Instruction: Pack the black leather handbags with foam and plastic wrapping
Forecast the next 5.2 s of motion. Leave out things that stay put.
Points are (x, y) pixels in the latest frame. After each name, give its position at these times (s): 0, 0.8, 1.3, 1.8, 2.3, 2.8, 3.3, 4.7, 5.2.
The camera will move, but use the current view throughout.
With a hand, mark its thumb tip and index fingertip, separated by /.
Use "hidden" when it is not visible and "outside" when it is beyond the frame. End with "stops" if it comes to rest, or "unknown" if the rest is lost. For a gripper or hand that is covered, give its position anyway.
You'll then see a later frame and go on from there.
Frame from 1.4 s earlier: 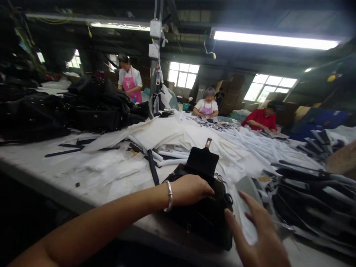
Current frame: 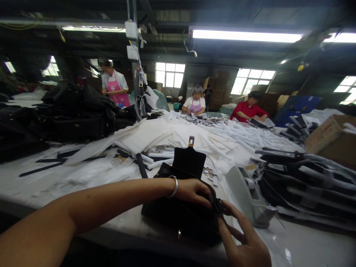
left hand: (216, 213)/(213, 207) (215, 195)/(201, 203) (211, 208)/(208, 200) (212, 208)/(209, 206) (211, 220)/(213, 211) (212, 216)/(207, 203) (209, 214)/(207, 210) (206, 210)/(203, 206) (213, 212)/(212, 202)

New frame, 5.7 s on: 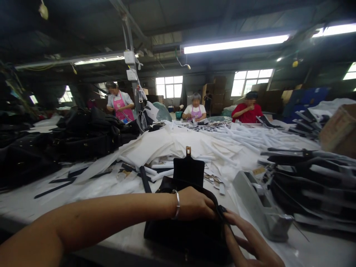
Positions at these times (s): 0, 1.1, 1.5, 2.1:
black leather handbag: (186, 226) (187, 227) (188, 224) (187, 214)
left hand: (211, 217)/(222, 221) (208, 224)/(216, 232) (209, 216)/(219, 220) (160, 218)/(151, 195)
right hand: (226, 229)/(226, 215) (227, 232)/(225, 218) (230, 228)/(230, 209) (210, 216)/(221, 198)

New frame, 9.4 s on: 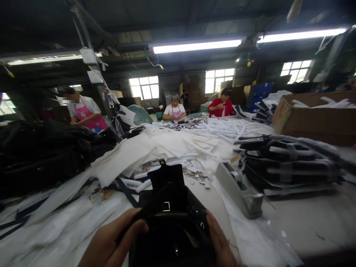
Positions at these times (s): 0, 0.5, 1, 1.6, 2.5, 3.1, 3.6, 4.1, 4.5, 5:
black leather handbag: (171, 226) (181, 234) (176, 241) (177, 243) (183, 240) (173, 246) (182, 237) (182, 237) (180, 237) (178, 246)
black leather strap: (136, 219) (190, 207) (182, 215) (186, 216) (188, 216) (182, 225) (188, 223) (194, 224) (203, 220) (191, 231)
left hand: (152, 221)/(152, 231) (195, 208)/(194, 205) (190, 212)/(186, 212) (190, 216)/(188, 214) (193, 219)/(187, 211) (190, 224)/(181, 218) (190, 238)/(192, 226) (197, 235)/(191, 227) (192, 237)/(189, 228) (191, 226)/(189, 212)
right hand: (207, 241)/(209, 219) (215, 226)/(208, 213) (196, 228)/(192, 215) (197, 223)/(194, 211) (196, 221)/(195, 210) (194, 228)/(188, 218) (196, 228)/(193, 228) (214, 212)/(212, 217) (253, 203)/(251, 204) (208, 236)/(206, 228)

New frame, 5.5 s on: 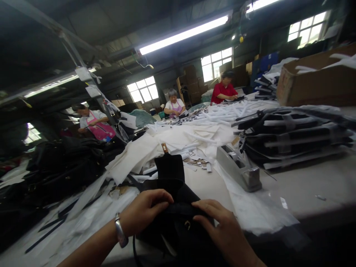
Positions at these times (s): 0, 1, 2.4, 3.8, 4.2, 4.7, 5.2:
black leather handbag: (177, 222) (172, 229) (173, 232) (171, 226) (172, 230) (174, 227) (166, 200)
black leather strap: (175, 209) (181, 215) (182, 216) (184, 213) (183, 215) (176, 212) (173, 187)
left hand: (172, 204)/(174, 204) (187, 220)/(182, 213) (185, 222)/(186, 212) (182, 219)/(187, 210) (183, 224)/(187, 215) (179, 221)/(187, 202) (176, 188)/(175, 173)
right hand: (198, 215)/(193, 205) (193, 218)/(188, 215) (193, 219)/(186, 203) (191, 218)/(190, 197) (191, 224)/(190, 198) (193, 210)/(192, 196) (200, 177)/(197, 173)

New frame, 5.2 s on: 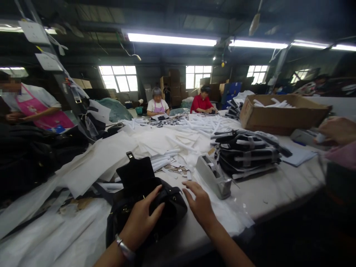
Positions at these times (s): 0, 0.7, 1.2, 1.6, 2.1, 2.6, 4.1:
black leather strap: (159, 200) (139, 204) hidden hidden hidden outside outside
translucent white wrapping sleeve: hidden hidden hidden (173, 131) (115, 160) outside outside
left hand: (164, 203)/(162, 185) (157, 215)/(161, 196) unknown
right hand: (187, 188)/(184, 183) (210, 192)/(208, 192) (182, 157)/(183, 154) (173, 128)/(171, 126) (78, 140)/(81, 130) (52, 256)/(71, 247) unknown

